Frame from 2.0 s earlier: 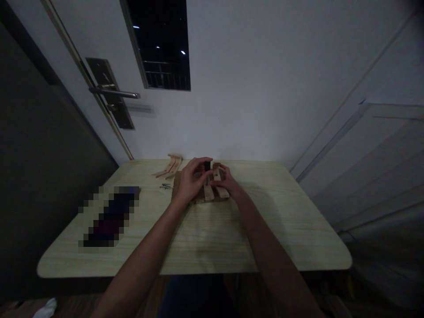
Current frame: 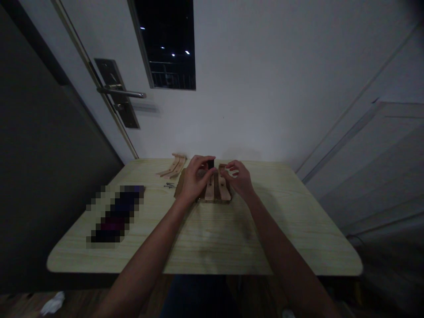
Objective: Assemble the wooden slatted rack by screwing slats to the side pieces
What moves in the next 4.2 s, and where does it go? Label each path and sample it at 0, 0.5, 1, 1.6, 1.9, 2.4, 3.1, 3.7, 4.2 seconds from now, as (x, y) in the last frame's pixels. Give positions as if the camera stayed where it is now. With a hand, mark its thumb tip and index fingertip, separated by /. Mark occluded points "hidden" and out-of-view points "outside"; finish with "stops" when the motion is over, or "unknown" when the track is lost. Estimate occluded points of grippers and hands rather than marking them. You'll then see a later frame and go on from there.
left hand: (215, 169)/(215, 159) (205, 163)/(207, 161) (208, 185)/(214, 177) (208, 185)/(211, 180) (208, 185)/(213, 177) stops
right hand: (221, 171)/(225, 170) (209, 172)/(207, 162) (209, 167)/(204, 158) (204, 166)/(201, 159) (202, 167)/(202, 161) (216, 165)/(208, 156) (206, 168)/(205, 157) stops

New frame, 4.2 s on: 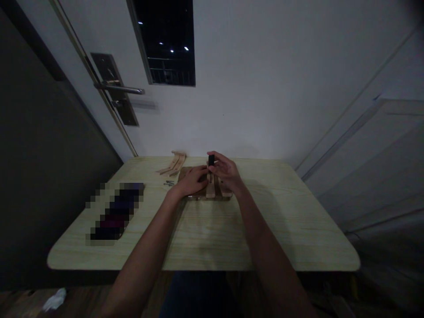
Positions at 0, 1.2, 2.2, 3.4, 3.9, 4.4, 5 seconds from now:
right hand: (208, 168)/(207, 154) (208, 170)/(210, 154) (209, 171)/(213, 151) (211, 173)/(209, 170) (210, 174)/(213, 169) stops

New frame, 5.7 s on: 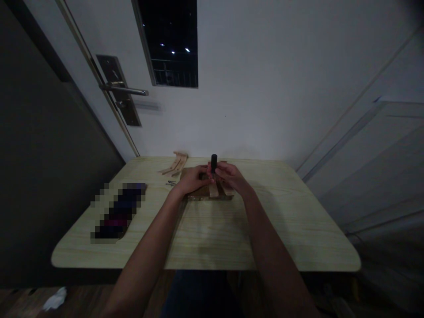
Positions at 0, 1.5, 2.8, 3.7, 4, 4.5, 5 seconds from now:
right hand: (213, 170)/(209, 171) (211, 175)/(219, 169) (212, 176)/(214, 168) (214, 173)/(211, 169) (212, 174)/(214, 168) (211, 174)/(217, 169) (212, 172)/(209, 167)

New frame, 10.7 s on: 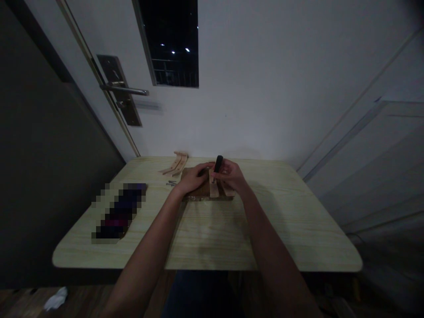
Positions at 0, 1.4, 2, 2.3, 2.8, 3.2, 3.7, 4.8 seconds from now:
left hand: (208, 176)/(216, 166) (204, 172)/(205, 170) stops
right hand: (210, 174)/(214, 168) (210, 164)/(208, 157) (208, 167)/(206, 163) (207, 164)/(209, 163) (210, 164)/(205, 162) (209, 162)/(209, 162) (216, 162)/(211, 156) (211, 166)/(209, 166)

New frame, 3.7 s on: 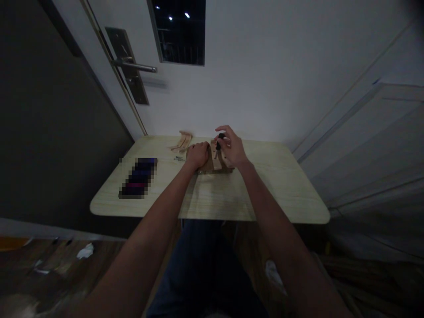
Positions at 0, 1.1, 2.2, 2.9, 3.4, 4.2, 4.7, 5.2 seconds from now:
right hand: (218, 138)/(214, 134) (213, 143)/(211, 143) (215, 144)/(209, 140) (211, 142)/(212, 140) (208, 139)/(211, 144) (208, 143)/(210, 139) (212, 144)/(207, 138) (209, 146)/(215, 140)

